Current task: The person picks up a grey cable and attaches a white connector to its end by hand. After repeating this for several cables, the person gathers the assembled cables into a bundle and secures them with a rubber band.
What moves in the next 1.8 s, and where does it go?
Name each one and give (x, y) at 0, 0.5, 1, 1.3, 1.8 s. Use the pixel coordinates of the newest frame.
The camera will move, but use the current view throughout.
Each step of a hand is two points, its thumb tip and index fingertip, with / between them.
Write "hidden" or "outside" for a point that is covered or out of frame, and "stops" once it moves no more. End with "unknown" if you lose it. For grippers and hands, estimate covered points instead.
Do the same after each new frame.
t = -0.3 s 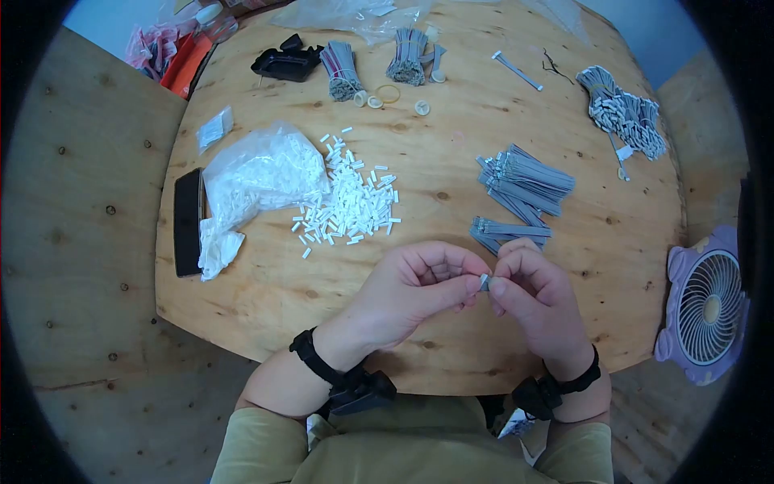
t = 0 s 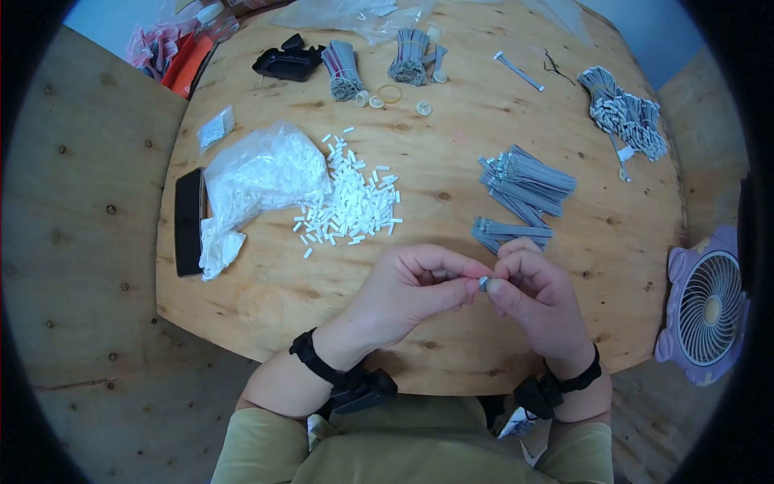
grey flat cable: (486, 286) (488, 289) (523, 263) (518, 273) (492, 286)
small white connector: (483, 282) (520, 257) (556, 230) hidden hidden
left hand: (471, 287)/(483, 271) (478, 284)/(478, 279) (487, 297)/(482, 294) (492, 312)/(489, 307) (476, 269)/(482, 279)
right hand: (494, 290)/(497, 286) (490, 293)/(490, 287) (533, 257)/(533, 252) (518, 264)/(520, 259) (499, 291)/(498, 287)

